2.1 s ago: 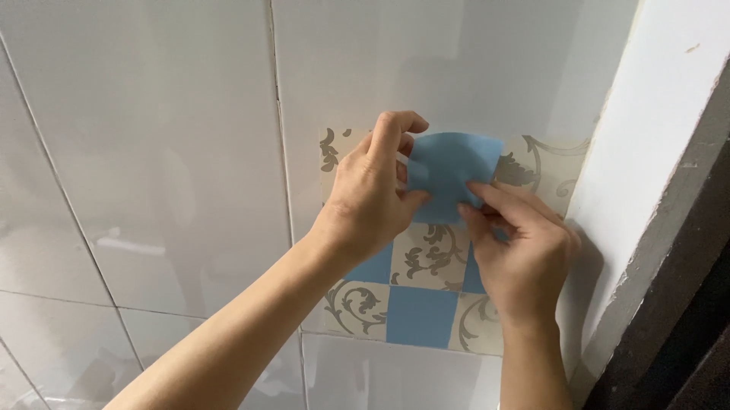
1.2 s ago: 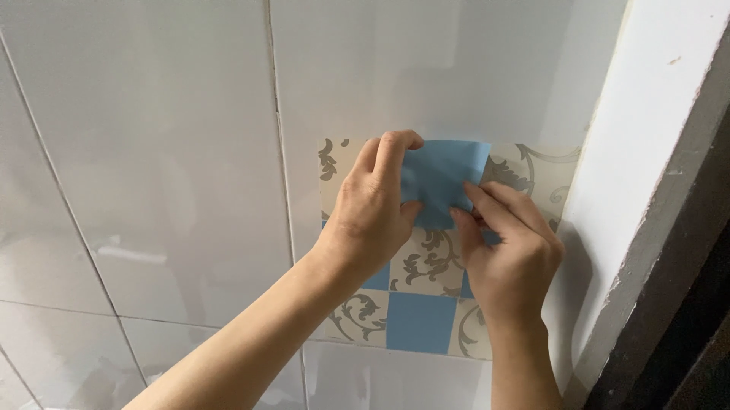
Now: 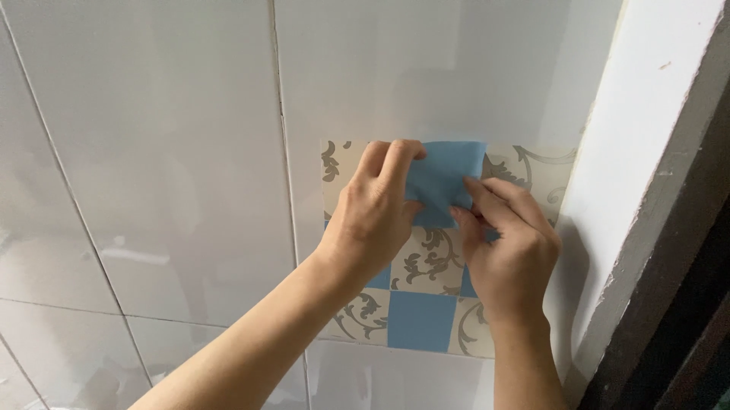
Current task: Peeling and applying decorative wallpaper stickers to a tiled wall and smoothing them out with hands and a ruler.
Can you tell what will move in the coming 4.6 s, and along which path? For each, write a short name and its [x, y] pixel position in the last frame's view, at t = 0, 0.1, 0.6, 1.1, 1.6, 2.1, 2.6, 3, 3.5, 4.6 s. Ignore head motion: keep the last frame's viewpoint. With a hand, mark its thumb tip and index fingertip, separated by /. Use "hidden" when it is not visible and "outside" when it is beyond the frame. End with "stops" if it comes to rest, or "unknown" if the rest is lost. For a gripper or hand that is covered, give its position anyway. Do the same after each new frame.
left hand: [409, 209]/[419, 160] [405, 204]/[419, 163] [432, 246]/[451, 218] [446, 250]/[441, 151] [395, 312]/[407, 243] [311, 345]/[316, 302] outside/[245, 371] [249, 381]/[245, 334] [413, 223]/[434, 172] [314, 350]/[314, 303]
right hand: [459, 199]/[468, 182] [459, 199]/[470, 179] [468, 211]/[484, 178] [464, 227]/[446, 194] [396, 287]/[444, 208] [376, 292]/[416, 215] [360, 313]/[400, 234] [361, 314]/[388, 241] [433, 234]/[430, 193] [352, 384]/[340, 341]

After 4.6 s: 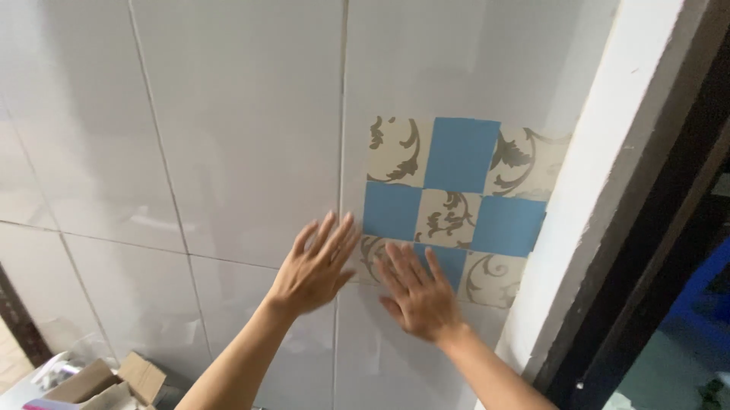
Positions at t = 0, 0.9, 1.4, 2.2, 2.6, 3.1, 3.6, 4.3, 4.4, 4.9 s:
translucent blue ruler: hidden hidden outside [383, 230] [388, 159] [398, 177] [378, 168] [394, 161] [400, 161] [401, 136]
right hand: [382, 295]/[378, 260] outside outside outside outside [427, 407]/[435, 409] [412, 157]/[410, 144] [470, 182]/[474, 179] [476, 180]/[478, 177] [482, 155]/[497, 146]

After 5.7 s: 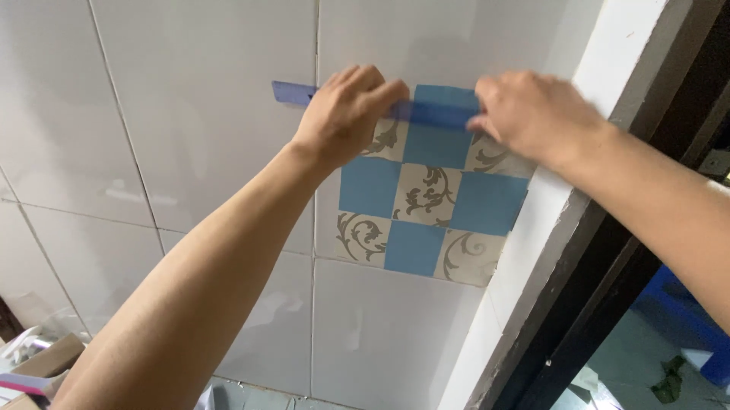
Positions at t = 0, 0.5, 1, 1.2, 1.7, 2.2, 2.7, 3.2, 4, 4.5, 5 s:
translucent blue ruler: [386, 106] [402, 139] [399, 97] [405, 136] [399, 115] [401, 104] [359, 182] [390, 210] [391, 158] [376, 125] [398, 102]
left hand: [390, 105]/[401, 101] [417, 129]/[423, 121] [407, 101]/[418, 88] [421, 128]/[422, 119] [412, 113]/[411, 108] [399, 96]/[410, 90] [351, 204]/[356, 153] [386, 213]/[398, 167] [372, 157]/[410, 119] [390, 106]/[432, 96] [422, 103]/[473, 91]
right hand: [468, 134]/[496, 124] [487, 157]/[495, 146] [486, 121]/[507, 110] [493, 153]/[504, 151] [491, 138]/[502, 133] [493, 117]/[515, 96] [411, 241]/[439, 179] [409, 212]/[442, 158] [431, 170]/[459, 128] [459, 176]/[490, 141] [465, 181]/[499, 150]

